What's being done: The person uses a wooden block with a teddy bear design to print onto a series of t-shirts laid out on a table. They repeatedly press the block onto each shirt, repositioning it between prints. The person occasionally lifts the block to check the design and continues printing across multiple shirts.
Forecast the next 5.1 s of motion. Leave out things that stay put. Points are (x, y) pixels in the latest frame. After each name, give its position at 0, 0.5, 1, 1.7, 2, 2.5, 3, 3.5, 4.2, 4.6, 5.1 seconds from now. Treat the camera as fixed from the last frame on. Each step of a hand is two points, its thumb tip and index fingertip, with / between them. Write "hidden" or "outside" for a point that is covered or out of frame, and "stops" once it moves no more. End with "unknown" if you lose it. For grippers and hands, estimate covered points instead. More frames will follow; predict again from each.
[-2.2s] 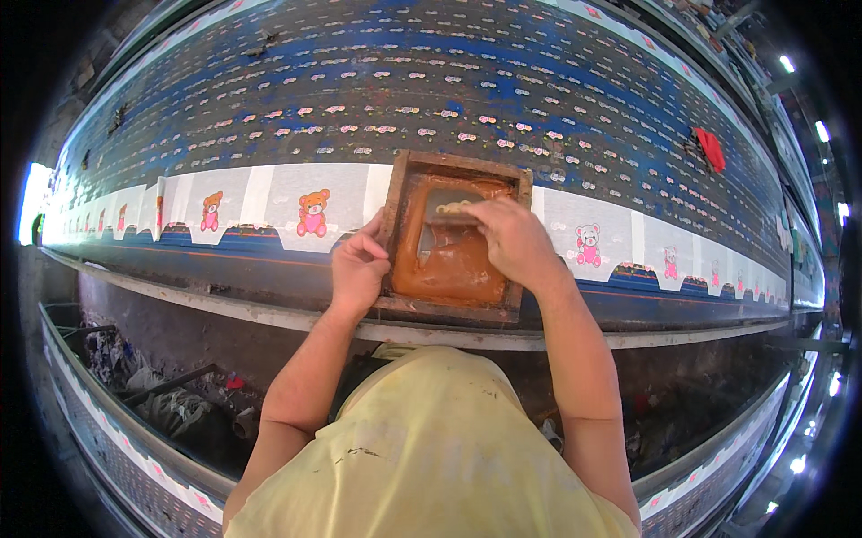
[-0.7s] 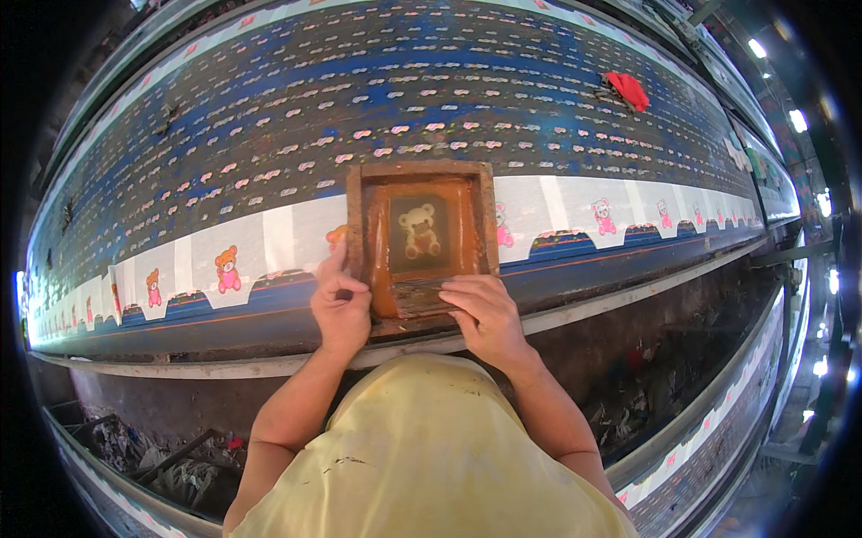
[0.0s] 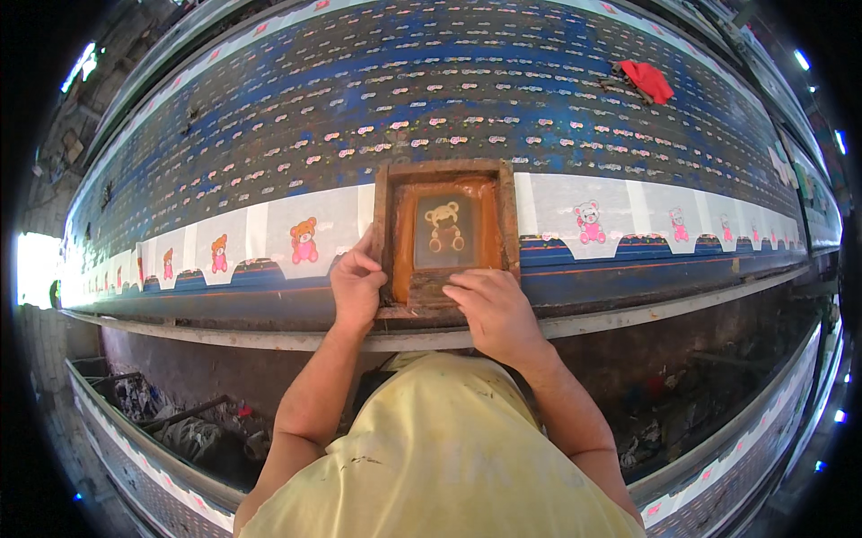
wooden screen-printing frame with teddy bear stencil: (446, 238) (453, 237) (452, 239) (448, 236) (510, 232) (587, 232) (582, 234) (586, 233) (587, 234) (605, 230) (675, 232)
small flat ink-stained squeegee: (439, 288) (443, 223) (446, 223) (442, 295) (507, 292) (592, 282) (595, 283) (588, 192) (593, 281) (609, 282) (680, 272)
left hand: (385, 276)/(375, 270) (394, 275)/(387, 271) (400, 276)/(394, 277) (395, 273)/(390, 277) (451, 267)/(449, 276) (526, 265)/(528, 263) (529, 267)/(531, 264) (534, 267)/(536, 265) (538, 266)/(539, 268) (557, 263)/(558, 268) (631, 256)/(637, 255)
right hand: (467, 305)/(450, 288) (475, 229)/(451, 214) (480, 238)/(448, 218) (469, 310)/(455, 290) (531, 310)/(527, 290) (613, 296)/(611, 282) (615, 290)/(600, 273) (614, 201)/(596, 186) (616, 296)/(593, 275) (628, 298)/(628, 279) (692, 285)/(695, 272)

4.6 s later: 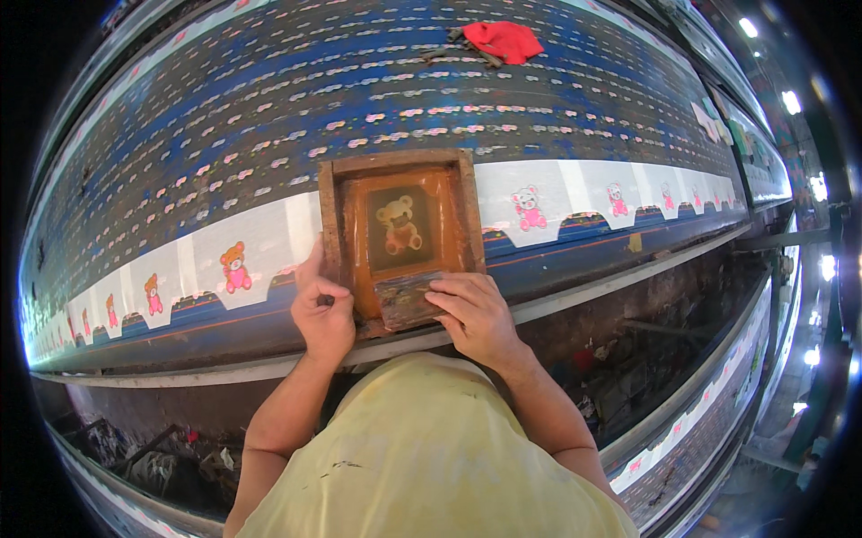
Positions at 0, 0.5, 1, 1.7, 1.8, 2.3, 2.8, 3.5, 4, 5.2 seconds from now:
wooden screen-printing frame with teddy bear stencil: (401, 239) (523, 219) (513, 219) (525, 218) (526, 217) (526, 220) (535, 218) (614, 208) (602, 205) (596, 203)
small flat ink-stained squeegee: (409, 300) (532, 269) (543, 263) (525, 179) (523, 173) (532, 245) (543, 269) (626, 245) (632, 239) (601, 176)
left hand: (348, 286)/(345, 293) (462, 257)/(465, 257) (462, 259)/(462, 256) (473, 258)/(474, 256) (474, 259)/(475, 257) (479, 258)/(480, 258) (482, 255)/(484, 259) (565, 236)/(571, 234) (570, 234)/(574, 232) (560, 232)/(561, 232)
right hand: (444, 314)/(432, 295) (556, 281)/(555, 267) (562, 276)/(554, 261) (552, 185)/(532, 170) (551, 180)/(529, 165) (563, 257)/(536, 241) (563, 280)/(557, 262) (638, 256)/(640, 246) (645, 245)/(644, 238) (614, 181)/(600, 166)

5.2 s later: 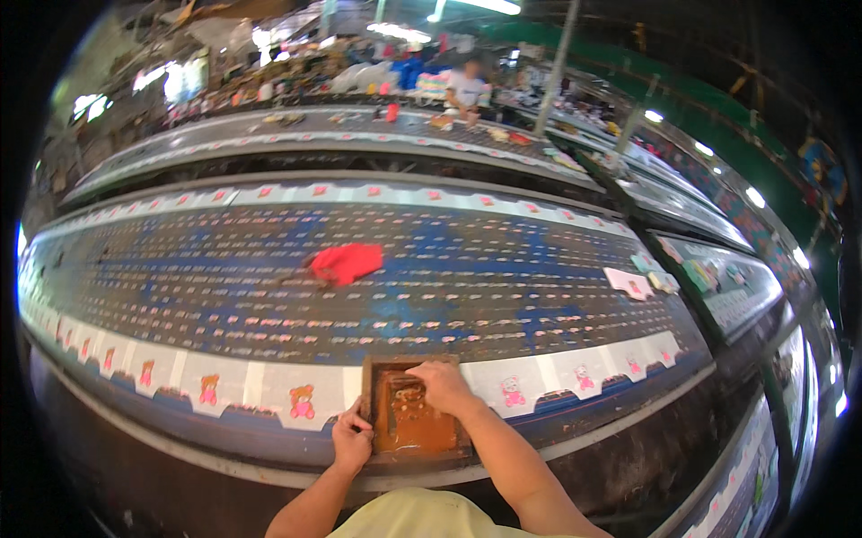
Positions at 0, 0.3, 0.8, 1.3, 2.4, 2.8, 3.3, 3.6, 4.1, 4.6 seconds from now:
wooden screen-printing frame with teddy bear stencil: (416, 408) (416, 410) (414, 410) (415, 410) (500, 399) (505, 399) stops
small flat ink-stained squeegee: (409, 381) (413, 402) (419, 448) (416, 445) (506, 428) (508, 431) (500, 369) (507, 400) (513, 438) (515, 433)
left hand: (372, 432)/(368, 431) (372, 432)/(369, 432) (374, 433)/(370, 434) (372, 434)/(370, 434) (460, 429)/(460, 425) (467, 428)/(465, 426) stops
right hand: (428, 385)/(409, 371) (433, 408)/(409, 395) (436, 455)/(413, 440) (439, 450)/(426, 437) (539, 427)/(534, 418) (536, 428)/(522, 421) (529, 368)/(514, 360) (533, 399)/(514, 390) (530, 450)/(522, 430) (568, 326)/(572, 287)

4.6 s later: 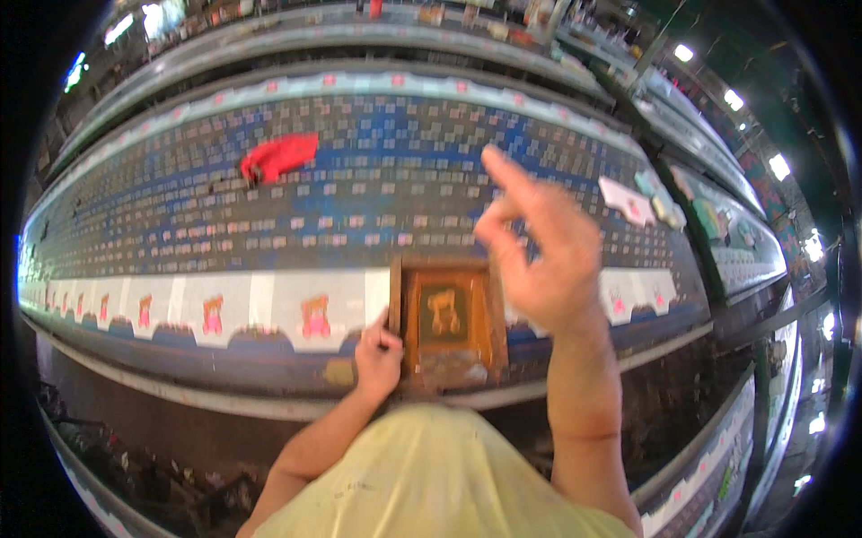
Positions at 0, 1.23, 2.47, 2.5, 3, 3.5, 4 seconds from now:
wooden screen-printing frame with teddy bear stencil: (446, 321) (445, 322) (534, 318) (533, 319) (537, 316) stops
small flat ink-stained squeegee: (448, 366) (446, 369) (551, 354) (553, 354) (549, 351) (547, 282) (550, 341)
left hand: (396, 349)/(394, 349) (397, 351)/(398, 331) (492, 349)/(496, 340) (492, 348)/(495, 340) (496, 345)/(498, 342) (498, 346)/(497, 344) (501, 346)/(504, 344)
right hand: (490, 234)/(486, 168) (470, 382)/(465, 358) (573, 357)/(571, 351) (574, 357)/(572, 350) (567, 354)/(556, 344) (563, 288)/(549, 276) (569, 349)/(550, 337)

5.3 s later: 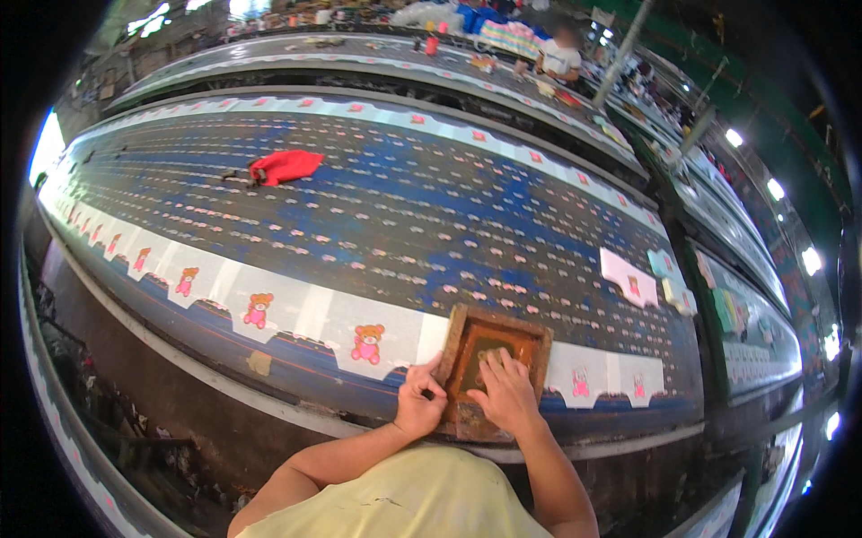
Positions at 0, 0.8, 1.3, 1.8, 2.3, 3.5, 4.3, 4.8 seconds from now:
wooden screen-printing frame with teddy bear stencil: (492, 373) (492, 375) (492, 373) (488, 374) (482, 374) (538, 373) (458, 370) (460, 343)
left hand: (443, 395)/(437, 396) (445, 394)/(440, 393) (447, 392)/(444, 391) (437, 392)/(435, 393) (428, 389)/(430, 386) (479, 411)/(479, 408) (395, 401)/(388, 384) (411, 383)/(377, 337)
right hand: (471, 393)/(487, 361) (579, 438)/(601, 424) (579, 436)/(596, 419) (537, 416)/(550, 398) (514, 424)/(524, 404) (586, 407)/(580, 391) (514, 419)/(509, 398) (743, 324)/(758, 313)

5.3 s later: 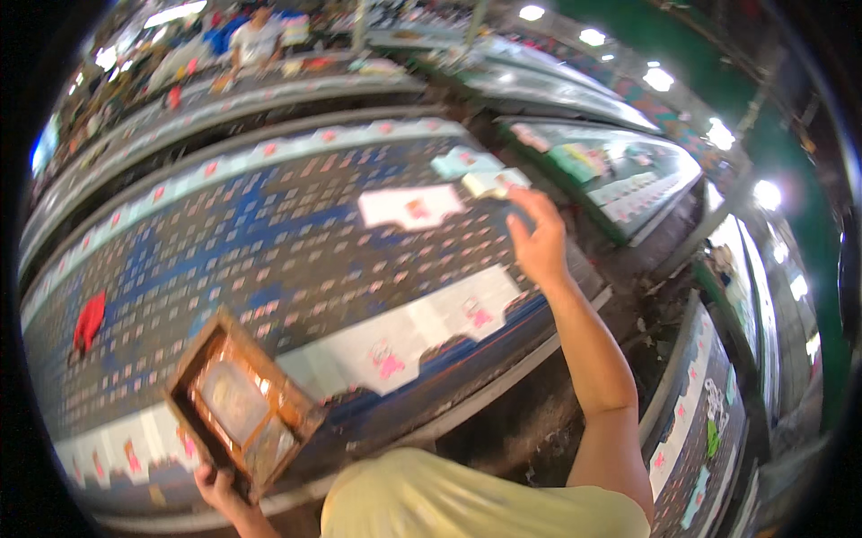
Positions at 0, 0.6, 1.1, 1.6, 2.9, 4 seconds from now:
wooden screen-printing frame with teddy bear stencil: (242, 402) (355, 372) (388, 368) stops
small flat ink-stained squeegee: (271, 449) (271, 449) (271, 449) (414, 396) (394, 389) (411, 398)
left hand: (224, 468)/(208, 459) (320, 422)/(312, 418) (352, 410)/(349, 406) (352, 412)/(348, 411) (354, 403)/(335, 381) (355, 322)/(362, 306)
right hand: (513, 223)/(510, 199) (433, 401)/(428, 371) (457, 392)/(454, 363) (432, 415)/(415, 407) (428, 391)/(397, 389) (420, 396)/(394, 391)

